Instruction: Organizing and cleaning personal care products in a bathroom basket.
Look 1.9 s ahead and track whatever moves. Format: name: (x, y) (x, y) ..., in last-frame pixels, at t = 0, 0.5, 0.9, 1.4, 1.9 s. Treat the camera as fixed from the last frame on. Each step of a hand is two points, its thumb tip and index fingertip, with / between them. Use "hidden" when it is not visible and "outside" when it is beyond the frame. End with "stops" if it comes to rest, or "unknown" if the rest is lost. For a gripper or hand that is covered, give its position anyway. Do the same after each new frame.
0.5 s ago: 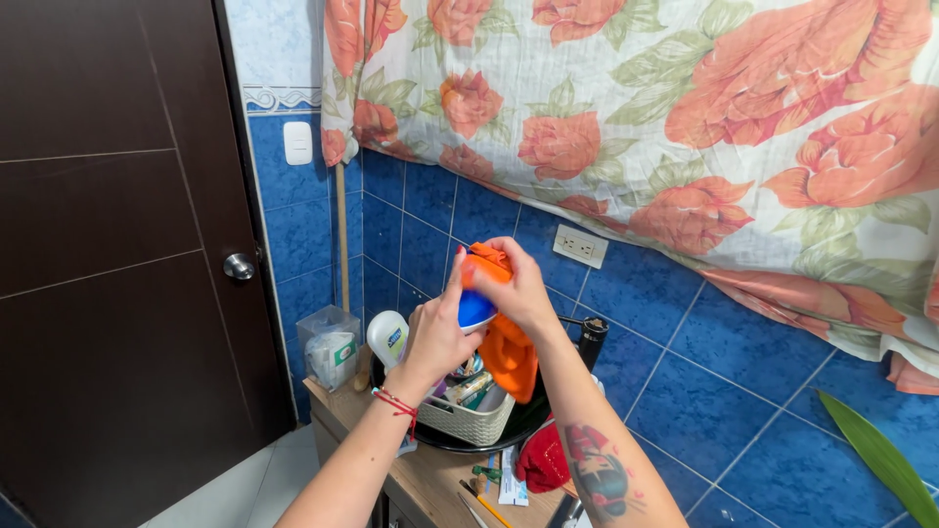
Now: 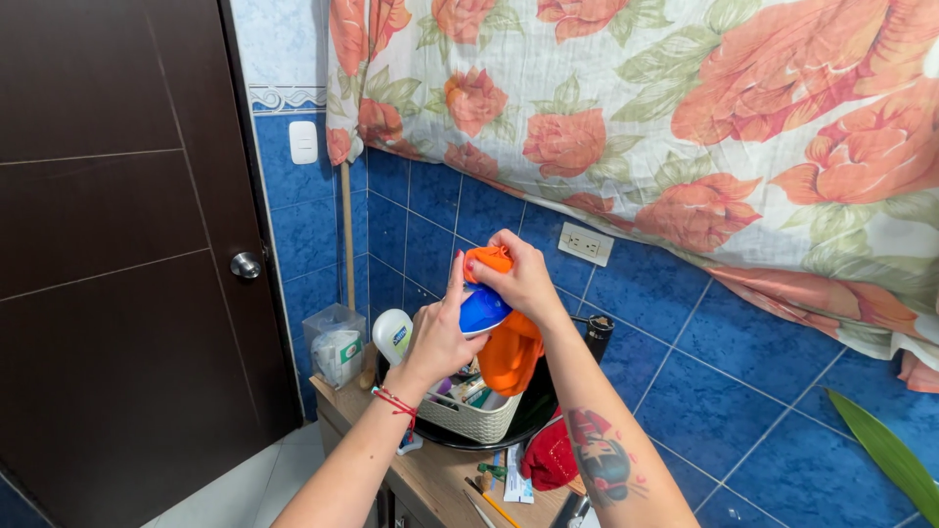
white bottle with blue flip cap: (480, 311) (476, 317) (457, 305) (473, 304) (483, 309)
left hand: (485, 332)/(454, 249) (487, 336)/(445, 250) (478, 325)/(428, 248) (491, 321)/(443, 249) (500, 325)/(461, 249)
right hand: (470, 268)/(487, 254) (485, 268)/(496, 258) (485, 285)/(498, 272) (524, 269)/(524, 265) (502, 282)/(513, 271)

